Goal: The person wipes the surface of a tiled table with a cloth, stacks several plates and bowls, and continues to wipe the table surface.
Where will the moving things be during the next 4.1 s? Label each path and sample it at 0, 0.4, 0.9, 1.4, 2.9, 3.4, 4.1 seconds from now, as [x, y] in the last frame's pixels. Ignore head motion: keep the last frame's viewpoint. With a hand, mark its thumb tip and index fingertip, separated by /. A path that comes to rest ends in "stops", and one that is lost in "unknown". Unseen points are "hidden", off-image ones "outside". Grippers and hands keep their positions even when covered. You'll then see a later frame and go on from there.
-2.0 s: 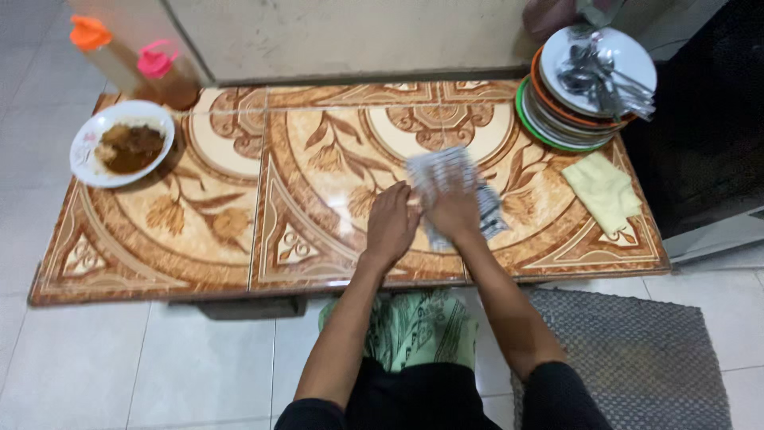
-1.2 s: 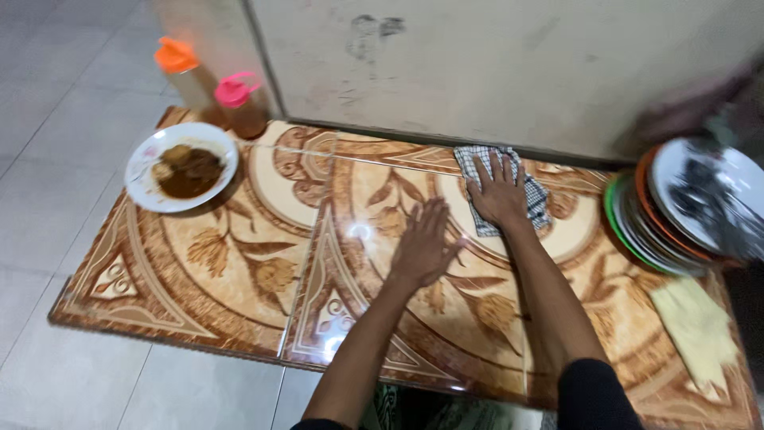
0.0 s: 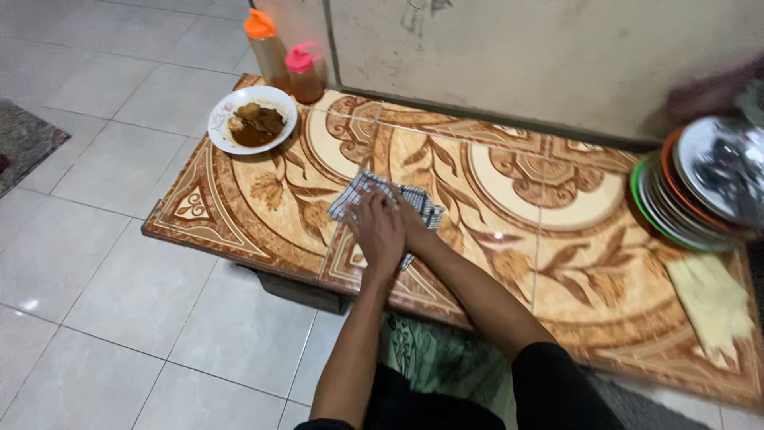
checkered cloth: [384, 215] [450, 258] [569, 290] [590, 299] stops
white and orange plates with cutlery: [723, 173] [723, 173] [723, 173] [723, 173] [739, 175] [743, 174] [759, 172]
left hand: [395, 207]/[382, 193] [465, 256]/[460, 240] [588, 287]/[588, 276] [676, 173]/[660, 165] [694, 154]/[658, 160] [686, 153]/[656, 159] [690, 158]/[665, 157]
right hand: [372, 234]/[353, 204] [426, 279]/[421, 234] [530, 288]/[550, 252] outside outside outside outside

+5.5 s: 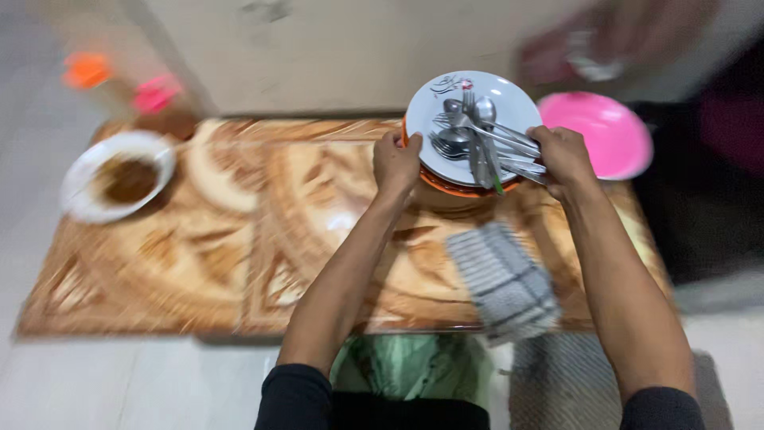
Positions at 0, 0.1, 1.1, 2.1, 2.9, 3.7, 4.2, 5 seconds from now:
white and orange plates with cutlery: [473, 129] [424, 134] [232, 167] [230, 160] stops
stack of dishes topped by pink bowl: [593, 135] [593, 135] [593, 135] [593, 135] [582, 139] [579, 145] [583, 132] [231, 244]
left hand: [419, 135]/[411, 138] [374, 144]/[364, 147] [206, 195]/[197, 195] [290, 182]/[262, 163] [544, 138]/[517, 126] [535, 140]/[530, 145] [526, 134]/[515, 132] [183, 285]/[172, 277]
right hand: [533, 132]/[530, 142] [479, 133]/[478, 141] [281, 149]/[289, 158] [347, 152]/[349, 157] [634, 156]/[631, 173] [623, 156]/[616, 171] [634, 141]/[627, 154] [276, 217]/[291, 213]

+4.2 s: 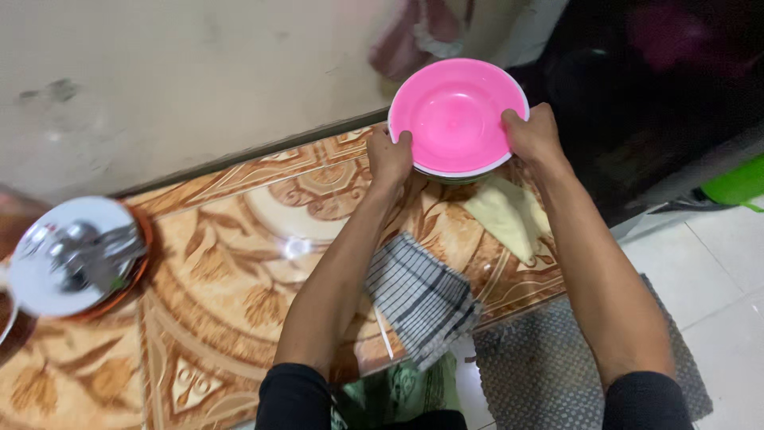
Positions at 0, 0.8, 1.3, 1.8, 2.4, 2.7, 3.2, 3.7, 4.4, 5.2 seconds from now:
stack of dishes topped by pink bowl: [458, 117] [113, 351] [76, 366] [80, 362] [57, 366] [57, 366] [57, 366] [57, 366] [57, 366] hidden
stack of white floral and green plates: [452, 164] [452, 164] [452, 164] [452, 164] [452, 164] [452, 164] [470, 136] [464, 140] [311, 216] [31, 369]
left hand: [407, 132]/[399, 132] [64, 417]/[51, 411] [44, 421]/[41, 410] [41, 417]/[34, 411] [213, 291]/[196, 276] [401, 234]/[399, 222] [429, 148]/[405, 135] [424, 143]/[407, 142] [266, 241]/[255, 246] outside
right hand: [506, 114]/[506, 127] [170, 296]/[189, 283] [111, 326]/[139, 312] [116, 323]/[147, 301] [255, 252]/[266, 248] [418, 212]/[425, 211] [517, 143]/[523, 152] [503, 144]/[503, 150] [352, 198]/[352, 200] [73, 326]/[109, 307]

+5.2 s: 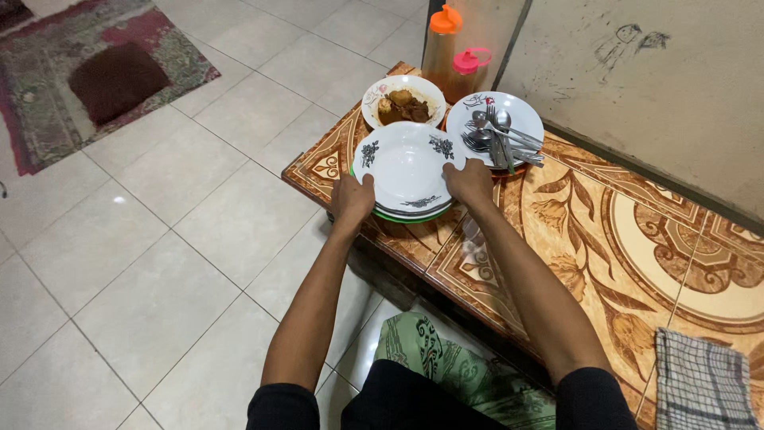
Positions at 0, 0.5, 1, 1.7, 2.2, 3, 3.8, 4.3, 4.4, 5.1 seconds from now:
checkered cloth: [703, 382] [703, 382] [703, 382] outside outside [717, 418] [751, 419] [751, 419] [751, 419] outside
yellow cloth: outside outside outside outside outside outside [688, 339] [426, 170] [415, 181] [406, 189]
left hand: [370, 176]/[350, 181] [369, 170]/[348, 166] [371, 175]/[342, 161] [630, 347]/[638, 333] [747, 388]/[748, 360] [760, 386]/[754, 350] [655, 314]/[638, 290] [416, 190]/[399, 166] [405, 194]/[395, 173] [599, 315]/[603, 298]
right hand: [445, 168]/[459, 175] [443, 162]/[465, 172] [449, 159]/[460, 170] [690, 364]/[706, 350] [746, 390]/outside [706, 379]/[728, 356] [753, 332]/[735, 336] [447, 159]/[455, 149] [436, 166]/[449, 153] [699, 381]/[736, 365]

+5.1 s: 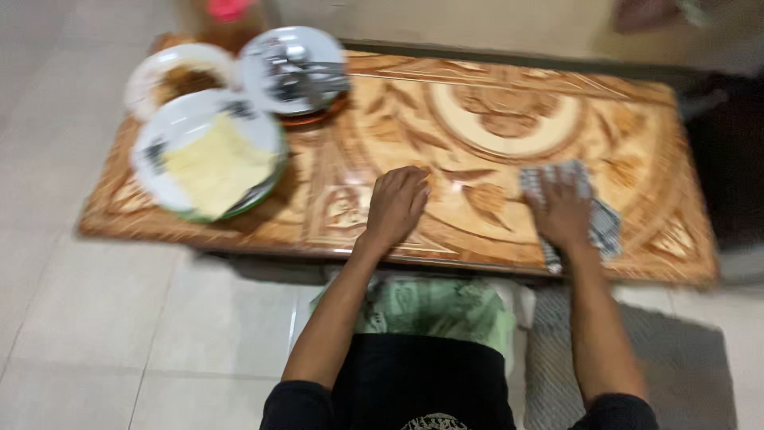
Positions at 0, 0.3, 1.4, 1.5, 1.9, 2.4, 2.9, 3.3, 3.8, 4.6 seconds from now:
checkered cloth: [571, 215] [530, 232] [532, 179] [526, 175] [521, 137] [526, 117] [584, 121] [573, 200] [582, 245] [625, 256]
left hand: [426, 191]/[425, 175] [492, 190]/[491, 167] [496, 167]/[485, 151] [494, 163]/[483, 146] [484, 153]/[474, 140] [504, 94]/[496, 82] [519, 107]/[507, 88] [522, 126]/[519, 120] [566, 202]/[561, 182] [571, 203]/[558, 185]
right hand: [521, 197]/[538, 170] [496, 225]/[497, 196] [505, 156]/[513, 134] [491, 159]/[504, 135] [490, 113]/[510, 92] [492, 103]/[496, 77] [561, 87]/[588, 67] [551, 177]/[562, 150] [557, 224]/[573, 201] [605, 236]/[628, 218]

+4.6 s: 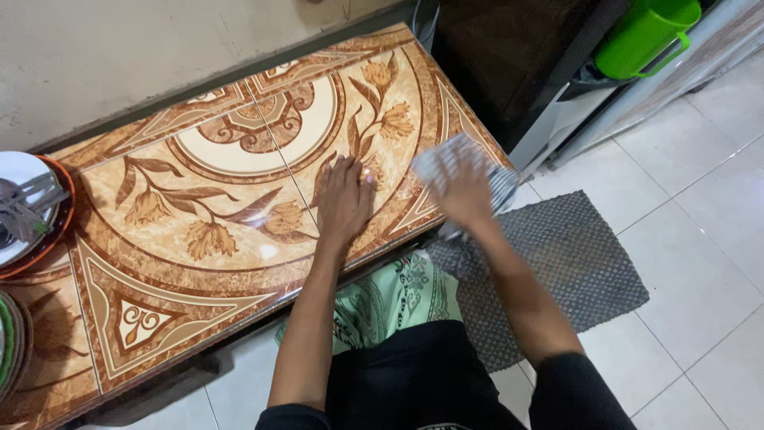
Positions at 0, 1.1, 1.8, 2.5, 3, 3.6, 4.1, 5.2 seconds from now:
checkered cloth: [466, 182] [314, 258] [421, 202] [447, 147] [424, 158] [450, 153] [417, 127] [422, 60]
left hand: [369, 177]/[356, 163] [324, 183]/[321, 171] [377, 197]/[373, 183] [379, 153]/[375, 143] [381, 151]/[367, 137] [382, 151]/[367, 137] [382, 151]/[359, 128] [363, 96]/[349, 85]
right hand: [430, 180]/[442, 152] [282, 287]/[262, 253] [378, 226]/[381, 177] [404, 138]/[418, 112] [385, 159]/[392, 127] [410, 145]/[418, 121] [375, 116]/[383, 92] [396, 54]/[394, 42]

